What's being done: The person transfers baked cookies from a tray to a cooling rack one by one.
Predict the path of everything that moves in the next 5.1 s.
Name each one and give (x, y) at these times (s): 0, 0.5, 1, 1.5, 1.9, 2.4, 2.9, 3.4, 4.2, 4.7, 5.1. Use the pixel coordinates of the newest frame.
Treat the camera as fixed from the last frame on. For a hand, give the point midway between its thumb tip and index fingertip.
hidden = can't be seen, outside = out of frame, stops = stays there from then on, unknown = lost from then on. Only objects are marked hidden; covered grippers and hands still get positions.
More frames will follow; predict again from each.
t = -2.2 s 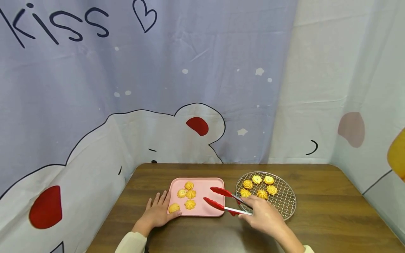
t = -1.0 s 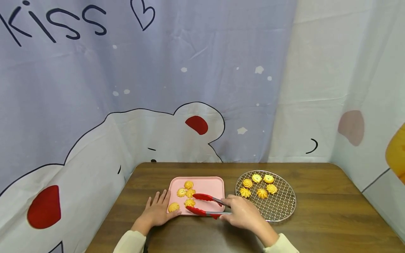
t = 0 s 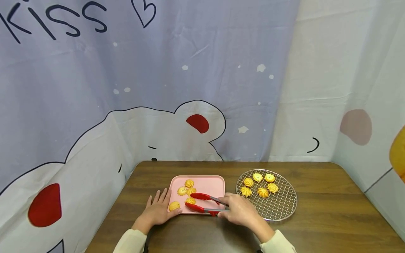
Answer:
red-tipped metal tongs: (211, 204) (213, 203) (217, 202) (224, 202) (231, 202) (240, 203) (249, 204) (256, 205) (267, 210) (273, 213) (266, 210)
golden star-piped cookie: (190, 201) (192, 200) (197, 198) (203, 198) (209, 197) (217, 196) (226, 196) (234, 197) (245, 200) (248, 201) (249, 202)
right hand: (215, 205) (217, 205) (223, 203) (230, 204) (235, 204) (244, 205) (255, 208) (262, 210) (273, 214) (279, 217) (272, 214)

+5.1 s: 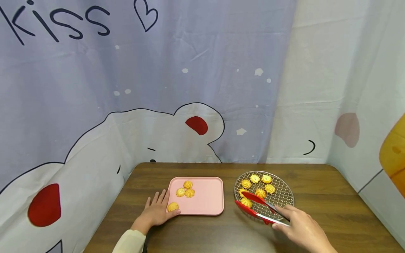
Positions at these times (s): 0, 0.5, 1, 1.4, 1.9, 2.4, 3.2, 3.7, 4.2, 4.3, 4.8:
red-tipped metal tongs: (263, 210) (248, 205) (236, 201) (229, 200) (220, 199) (215, 199) (209, 197) (208, 197) (207, 197) (208, 197) (211, 198)
right hand: (269, 214) (253, 208) (241, 203) (233, 202) (224, 200) (218, 199) (211, 198) (210, 199) (210, 199) (210, 199) (214, 200)

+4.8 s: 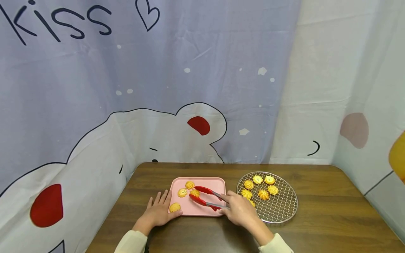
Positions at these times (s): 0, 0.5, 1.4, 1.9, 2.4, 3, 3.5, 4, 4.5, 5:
red-tipped metal tongs: (213, 199) (221, 201) (241, 205) (252, 210) (263, 214) (275, 215) (282, 216) stops
golden star-piped cookie: (195, 193) (201, 195) (220, 196) (230, 199) (242, 200) (253, 200) (260, 202) (263, 203) stops
right hand: (216, 201) (225, 204) (247, 211) (258, 217) (270, 221) (281, 222) (287, 223) stops

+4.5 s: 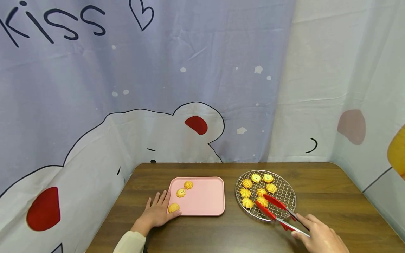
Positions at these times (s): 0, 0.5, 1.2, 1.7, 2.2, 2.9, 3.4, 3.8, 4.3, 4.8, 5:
red-tipped metal tongs: (284, 215) (282, 214) (272, 209) (260, 205) (250, 201) (234, 197) (226, 194) (219, 192) (212, 190) (208, 189) (206, 189)
right hand: (289, 221) (287, 220) (277, 215) (265, 210) (254, 205) (239, 200) (229, 195) (222, 194) (213, 192) (209, 192) (207, 192)

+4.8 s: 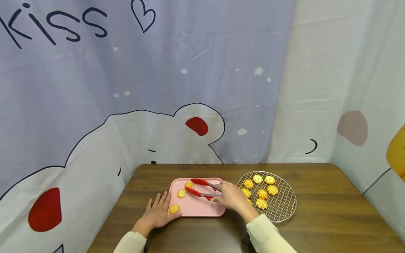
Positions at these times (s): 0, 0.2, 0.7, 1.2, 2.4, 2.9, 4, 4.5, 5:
red-tipped metal tongs: (209, 190) (207, 190) (206, 189) (206, 190) (225, 192) (230, 194) (248, 202) (253, 204) (259, 207)
golden swirl cookie: (189, 186) (189, 186) (189, 186) (189, 185) (206, 186) (210, 186) (226, 193) (232, 194) (237, 196)
right hand: (210, 193) (208, 193) (207, 192) (207, 191) (228, 194) (234, 196) (252, 205) (258, 207) (264, 212)

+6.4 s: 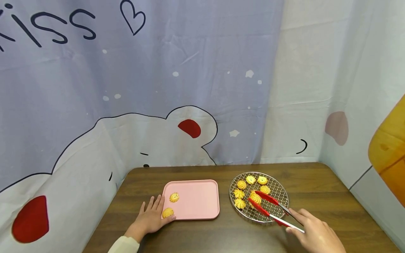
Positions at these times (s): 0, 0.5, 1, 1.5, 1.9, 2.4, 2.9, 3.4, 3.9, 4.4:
red-tipped metal tongs: (277, 212) (284, 212) (288, 213) (289, 213) (289, 213) (285, 211) (273, 207) (260, 205) (248, 203) (238, 200)
golden swirl cookie: (255, 199) (262, 200) (266, 201) (267, 202) (267, 203) (267, 203) (267, 203) (267, 203) hidden hidden
right hand: (282, 218) (289, 218) (293, 218) (293, 221) (293, 221) (289, 216) (277, 213) (264, 210) (253, 206) (242, 202)

